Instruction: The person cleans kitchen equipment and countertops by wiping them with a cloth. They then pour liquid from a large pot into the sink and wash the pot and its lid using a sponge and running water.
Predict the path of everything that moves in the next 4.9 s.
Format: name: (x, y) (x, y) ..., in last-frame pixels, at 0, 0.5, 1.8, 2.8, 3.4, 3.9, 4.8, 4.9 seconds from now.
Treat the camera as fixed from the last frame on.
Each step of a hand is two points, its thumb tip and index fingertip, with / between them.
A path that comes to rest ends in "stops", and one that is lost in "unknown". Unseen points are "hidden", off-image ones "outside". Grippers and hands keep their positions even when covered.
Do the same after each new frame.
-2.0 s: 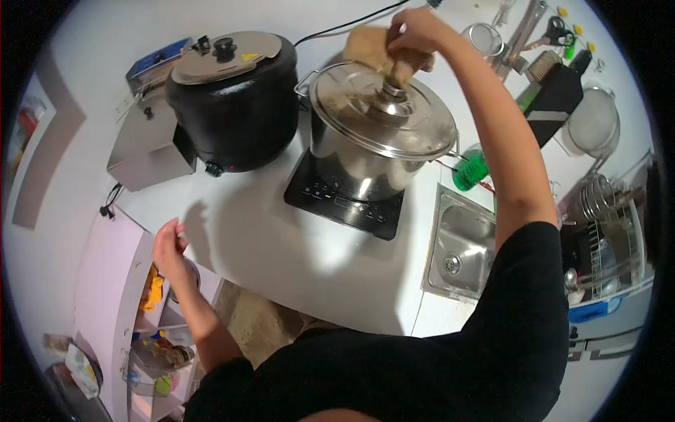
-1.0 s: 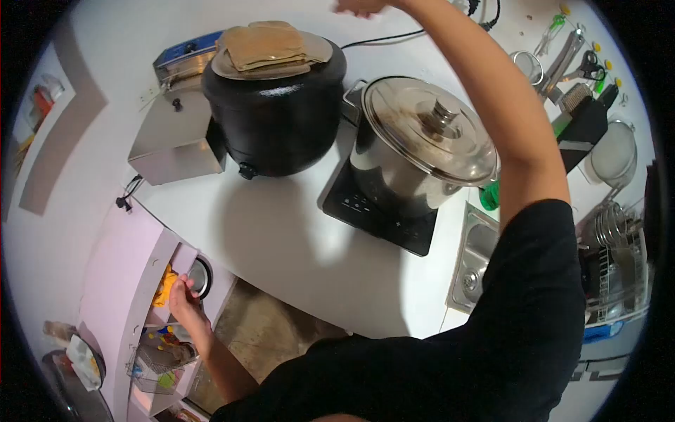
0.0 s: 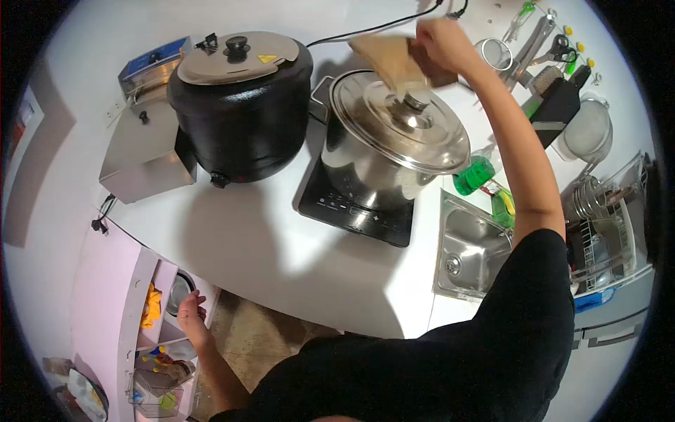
brown cloth oven mitt: (401, 63) (433, 120) (527, 235) (506, 250) (497, 236) (501, 242) (518, 268) (535, 275)
round steel pot lid: (401, 120) (415, 129) (511, 228) (496, 244) (489, 234) (490, 239) (468, 252) (468, 252)
left hand: (191, 296)/(198, 293) (258, 261)/(264, 255) (280, 367)/(282, 360) (334, 348)/(334, 342) (354, 359)/(352, 354) (356, 348)/(354, 342) (359, 351)/(357, 345) (353, 351)/(351, 344)
right hand: (417, 35)/(424, 36) (424, 115)/(403, 93) (517, 245)/(524, 230) (488, 259)/(494, 247) (483, 251)/(487, 239) (492, 254)/(490, 248) (519, 265)/(521, 255) (538, 273)/(544, 263)

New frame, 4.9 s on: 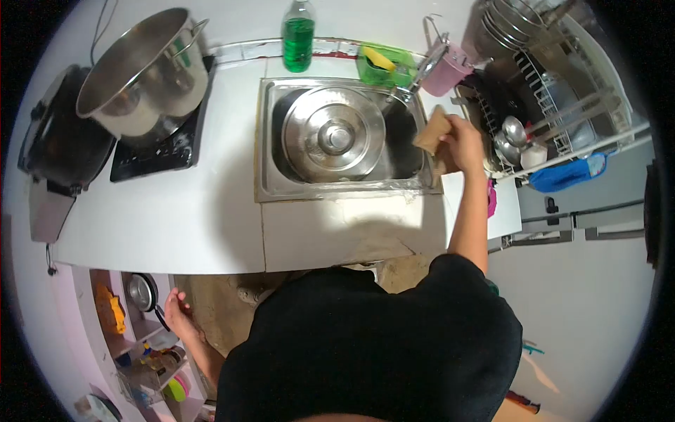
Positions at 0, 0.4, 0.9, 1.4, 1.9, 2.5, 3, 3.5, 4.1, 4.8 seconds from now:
brown cloth oven mitt: (436, 137) (452, 163) (451, 159) (458, 165) (454, 164) (351, 137) (338, 127) (360, 138) (413, 217) (422, 216)
round steel pot lid: (333, 134) (333, 134) (333, 134) (333, 134) (333, 134) (333, 134) (329, 126) (354, 140) (408, 215) (411, 215)
left hand: (169, 295)/(173, 288) (157, 258)/(161, 252) (153, 270)/(157, 263) (127, 282)/(130, 276) (119, 229)/(125, 222) (136, 266)/(140, 259) (126, 295)/(128, 286) (151, 228)/(157, 222) (140, 228)/(145, 221) (67, 126)/(81, 117)
right hand: (447, 134)/(449, 116) (463, 167)/(463, 155) (450, 161)/(450, 152) (431, 142)/(432, 139) (372, 124)/(376, 121) (358, 122)/(370, 120) (331, 141)/(332, 117) (370, 136)/(361, 119) (425, 227)/(414, 198) (203, 18)/(202, 26)

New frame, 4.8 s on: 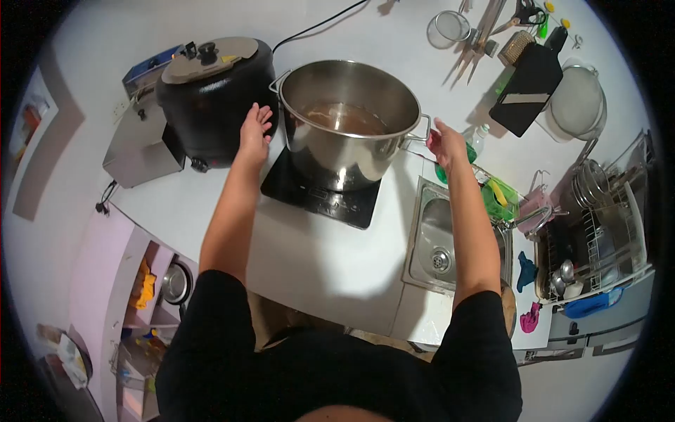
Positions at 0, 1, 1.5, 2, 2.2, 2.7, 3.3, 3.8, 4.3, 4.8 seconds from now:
large steel stockpot: (346, 122) (388, 171) (420, 230) (436, 280) (437, 278) (448, 272) stops
left hand: (256, 104)/(269, 107) (313, 103)/(318, 111) (363, 122)/(365, 128) (413, 155)/(414, 162) (419, 150)/(422, 156) (439, 157)/(442, 160) (462, 153)/(463, 153) (465, 151)/(465, 151) (470, 147)/(462, 155) (464, 151)/(457, 153)
right hand: (437, 119)/(434, 126) (474, 192)/(470, 196) (504, 249)/(499, 254) (501, 289)/(499, 292) (500, 293)/(497, 297) (503, 288)/(499, 291) (499, 294)/(495, 297) (493, 293)/(493, 299) (493, 297)/(493, 302) (492, 292)/(490, 295)

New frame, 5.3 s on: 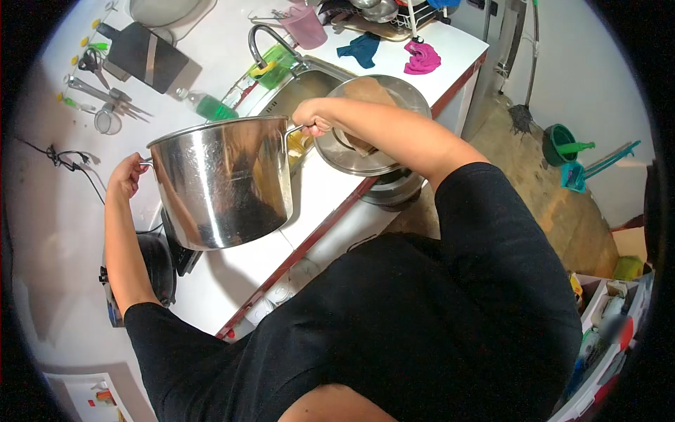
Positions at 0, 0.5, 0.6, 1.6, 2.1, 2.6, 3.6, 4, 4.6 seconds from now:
large steel stockpot: (223, 183) (223, 179) (223, 180) (222, 180) (222, 178) (223, 178) (222, 172) (218, 168) (214, 160)
left hand: (140, 159)/(139, 163) (142, 151)/(141, 155) (141, 151)/(140, 155) (141, 146)/(143, 151) (142, 146)/(142, 151) (144, 144)/(142, 149) (149, 131)/(146, 136) (150, 124)/(145, 127) (158, 108)/(152, 111)
right hand: (299, 127)/(299, 129) (300, 126)/(300, 128) (300, 126)/(300, 129) (301, 132)/(303, 133) (302, 133)/(303, 136) (294, 139)/(296, 140) (300, 139)/(299, 143) (295, 144)/(293, 145) (295, 146)/(291, 148)

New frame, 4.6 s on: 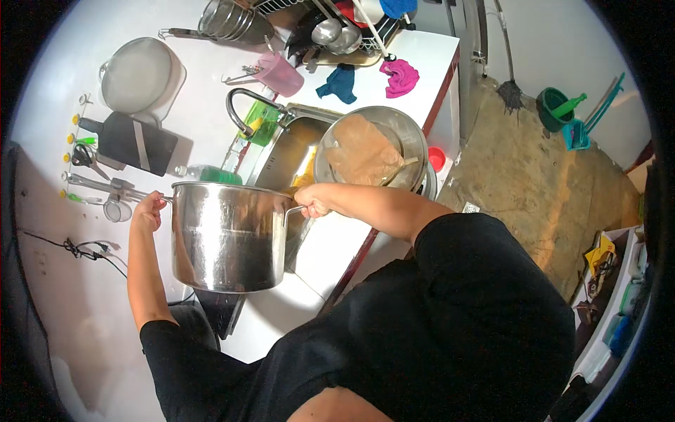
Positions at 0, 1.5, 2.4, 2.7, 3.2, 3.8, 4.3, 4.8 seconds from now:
brown cloth oven mitt: (363, 152) (363, 152) (363, 152) (363, 152) (363, 152) (348, 155) (239, 364) (230, 369)
large steel stockpot: (229, 235) (233, 220) (227, 235) (210, 268) (191, 285) stops
left hand: (161, 194)/(157, 198) (184, 152)/(183, 161) (149, 264)/(151, 266) (159, 317)/(161, 321) (169, 341)/(173, 335) (262, 274)/(260, 268) (227, 365)/(228, 364) (229, 350)/(229, 347)
right hand: (302, 204)/(298, 207) (307, 219)/(302, 221) (261, 179)/(267, 188) (198, 215)/(205, 212) (177, 253)/(186, 244) (333, 141)/(337, 136) (248, 312)/(243, 311) (333, 180)/(334, 176)

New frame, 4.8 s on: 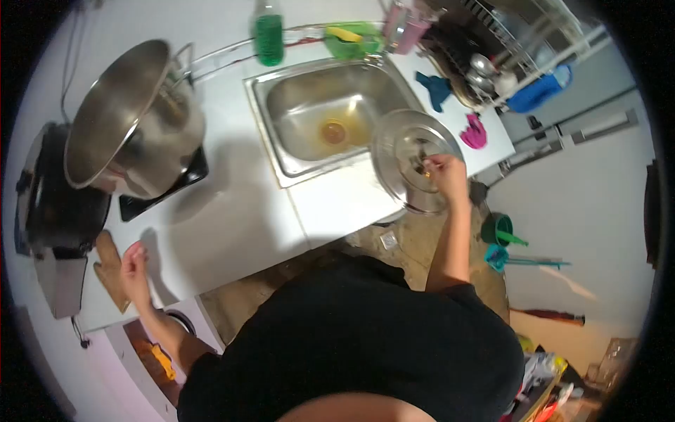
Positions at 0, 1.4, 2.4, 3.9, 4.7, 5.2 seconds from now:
round steel pot lid: (417, 160) (417, 160) (417, 160) (417, 160) (405, 145) (372, 102)
left hand: (139, 251)/(138, 244) (306, 171)/(303, 167) (442, 163)/(444, 144) (378, 87)/(380, 87) (369, 104)/(366, 106) (317, 73)/(323, 80)
right hand: (430, 163)/(429, 161) (365, 65)/(374, 72) (362, 77)/(366, 81) (362, 66)/(375, 78) (362, 76)/(364, 84) (355, 61)/(350, 66)

